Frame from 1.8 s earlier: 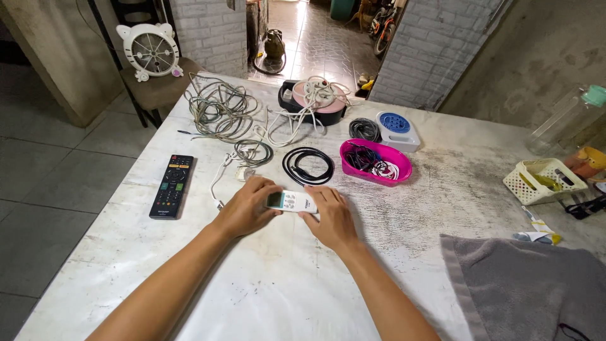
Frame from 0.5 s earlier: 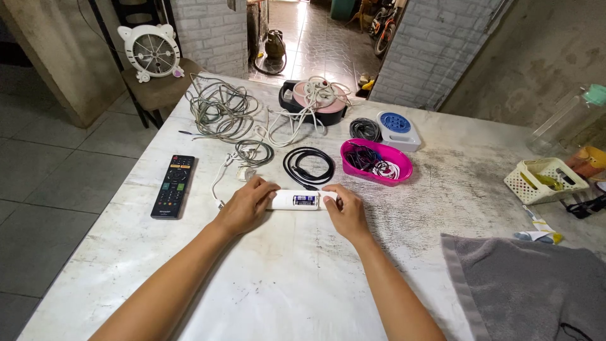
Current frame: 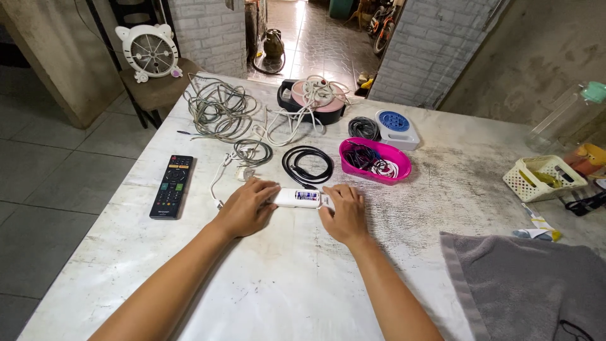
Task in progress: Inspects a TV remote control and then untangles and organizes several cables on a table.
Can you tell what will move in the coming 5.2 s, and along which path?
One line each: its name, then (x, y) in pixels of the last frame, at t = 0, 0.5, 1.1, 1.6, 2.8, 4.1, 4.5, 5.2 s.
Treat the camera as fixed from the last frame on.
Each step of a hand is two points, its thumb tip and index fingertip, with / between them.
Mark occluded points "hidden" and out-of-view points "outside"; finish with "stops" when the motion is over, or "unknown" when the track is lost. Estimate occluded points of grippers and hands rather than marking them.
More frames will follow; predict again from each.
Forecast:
white remote control: (295, 198) (296, 198) (296, 194) (300, 193) (292, 180) (294, 189) (292, 187) (295, 193)
left hand: (274, 206)/(278, 188) (274, 206)/(276, 187) (275, 201)/(278, 185) (292, 208)/(287, 180) (286, 192)/(283, 169) (289, 198)/(279, 175) (287, 194)/(278, 171) (286, 196)/(286, 167)
right hand: (324, 206)/(324, 192) (321, 210)/(325, 192) (310, 210)/(315, 189) (311, 207)/(314, 186) (307, 196)/(313, 174) (303, 202)/(307, 186) (297, 203)/(305, 186) (289, 213)/(302, 181)

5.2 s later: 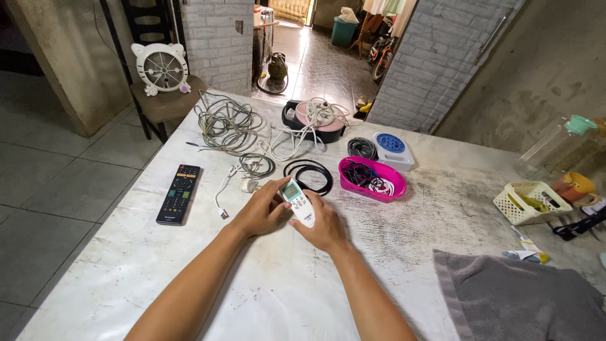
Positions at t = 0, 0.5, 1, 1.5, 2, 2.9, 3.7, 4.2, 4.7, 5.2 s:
white remote control: (298, 203) (304, 203) (299, 206) (299, 195) (263, 188) (203, 183) (194, 179) stops
left hand: (289, 206)/(290, 178) (295, 213)/(299, 199) (287, 214)/(293, 196) (289, 221)/(293, 190) (254, 219)/(257, 182) (184, 218)/(186, 176) (174, 199)/(175, 169) (260, 207)/(269, 183) (297, 200)/(300, 176) (295, 200)/(295, 185)
right hand: (291, 222)/(304, 192) (298, 214)/(315, 205) (292, 234)/(311, 195) (297, 226)/(309, 190) (260, 218)/(274, 182) (201, 211)/(220, 185) (196, 200)/(220, 180) (291, 194)/(302, 183) (308, 203)/(317, 192) (311, 199)/(319, 177)

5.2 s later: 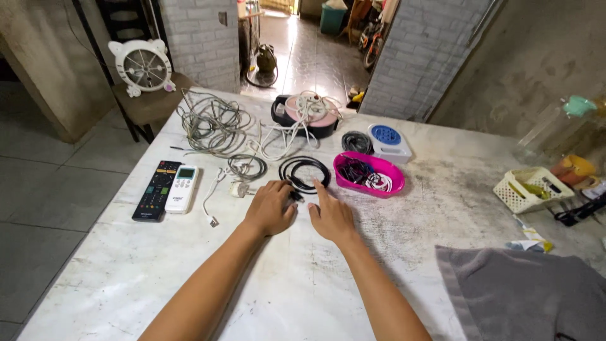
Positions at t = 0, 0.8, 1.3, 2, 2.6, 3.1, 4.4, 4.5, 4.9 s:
thick black cable: (304, 175) (303, 183) (298, 182) (300, 185) (310, 196) (303, 202) (318, 205) (316, 204) (313, 228)
left hand: (294, 206)/(292, 191) (295, 206)/(297, 199) (295, 209)/(291, 201) (297, 207)/(297, 192) (298, 213)/(303, 203) (281, 185)/(281, 184) (282, 183)/(278, 181) (285, 185)/(281, 180) (297, 203)/(299, 191)
right hand: (310, 204)/(317, 180) (311, 207)/(313, 203) (309, 200)/(315, 191) (306, 204)/(302, 195) (334, 198)/(337, 191) (348, 186)/(349, 187) (351, 231)/(346, 224) (344, 219)/(338, 213) (317, 193)/(317, 172)

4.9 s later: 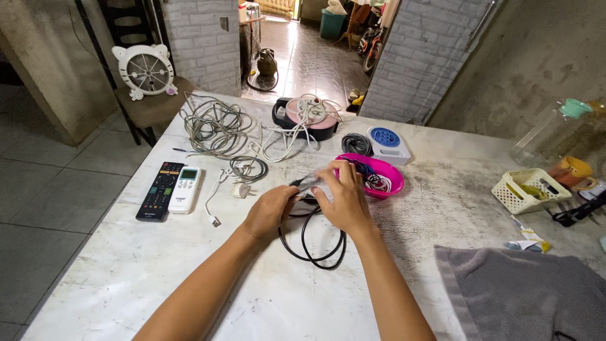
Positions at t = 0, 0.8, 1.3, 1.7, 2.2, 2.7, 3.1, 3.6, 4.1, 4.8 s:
thick black cable: (312, 225) (307, 207) (305, 215) (310, 215) (307, 218) (311, 215) (307, 222) (302, 224) (312, 211) (307, 212)
pink oval basket of cables: (371, 176) (371, 176) (371, 176) (371, 176) (371, 176) (371, 176) (371, 176) (371, 176) (378, 174) (414, 175)
left hand: (295, 200)/(297, 189) (285, 185)/(277, 192) (297, 197)/(286, 203) (292, 197)/(285, 197) (286, 215)/(289, 198) (286, 219)/(280, 199) (278, 217)/(281, 207) (273, 212)/(274, 206) (291, 193)/(288, 189) (277, 200)/(276, 191)
right hand: (315, 190)/(315, 170) (357, 196)/(362, 194) (315, 197)/(323, 191) (341, 204)/(349, 205) (342, 200)/(337, 202) (342, 201)/(342, 192) (329, 202)/(330, 182) (319, 205)/(314, 196) (323, 192)/(332, 172) (322, 198)/(317, 189)

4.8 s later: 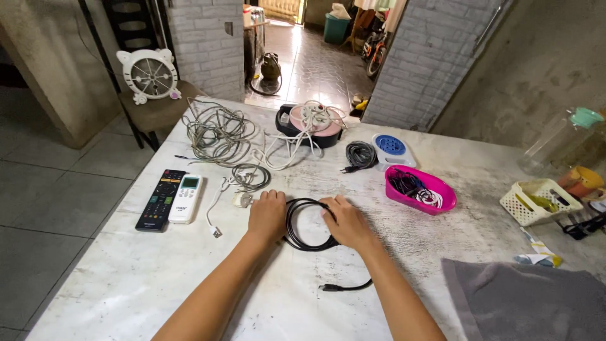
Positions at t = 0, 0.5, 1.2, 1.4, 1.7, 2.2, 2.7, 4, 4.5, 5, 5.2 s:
short white USB cable: (217, 199) (217, 199) (225, 173) (233, 187) (231, 187) (223, 183) (309, 174) (359, 198) stops
small coiled grey cable with white plug: (249, 180) (249, 180) (248, 170) (250, 170) (250, 169) (248, 166) (252, 165) (250, 165) (235, 153) stops
left hand: (280, 212)/(279, 202) (249, 203)/(259, 198) (219, 193)/(215, 184) (226, 183)/(226, 173) (226, 176)/(227, 177) (215, 162)/(215, 167) (305, 171)/(304, 169) (245, 193)/(249, 173) (230, 172)/(234, 155) (230, 164)/(229, 151) (280, 190)/(264, 192)
right hand: (326, 211)/(321, 201) (308, 206)/(301, 189) (244, 199)/(244, 180) (249, 193)/(248, 176) (253, 192)/(254, 177) (247, 185)/(247, 168) (317, 181)/(316, 174) (255, 186)/(255, 162) (242, 166)/(239, 155) (292, 181)/(288, 175) (319, 202)/(314, 197)

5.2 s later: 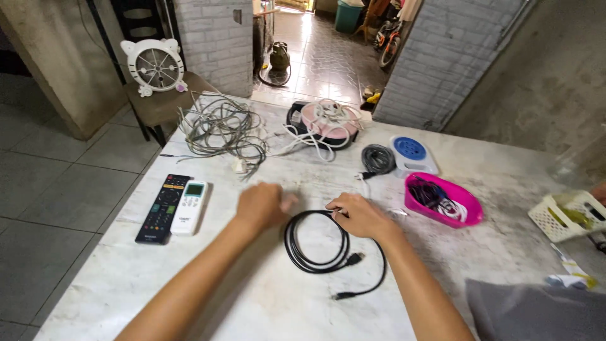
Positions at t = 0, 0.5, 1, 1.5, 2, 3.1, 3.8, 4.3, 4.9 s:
thick black cable: (318, 242) (319, 225) (324, 239) (345, 206) (353, 204) (399, 253) stops
left hand: (292, 203)/(275, 204) (278, 182)/(277, 179) (291, 204)/(294, 202) (282, 206)/(278, 212) (297, 208)/(296, 209) (280, 221)/(299, 205) (285, 223)/(294, 216) (294, 220)/(290, 210) (299, 230)/(285, 229)
right hand: (335, 216)/(329, 210) (385, 212)/(379, 205) (334, 219)/(329, 201) (417, 209)/(421, 205) (361, 208)/(353, 201) (336, 221)/(331, 209) (329, 232)/(325, 229) (336, 221)/(338, 218) (332, 231)/(349, 238)

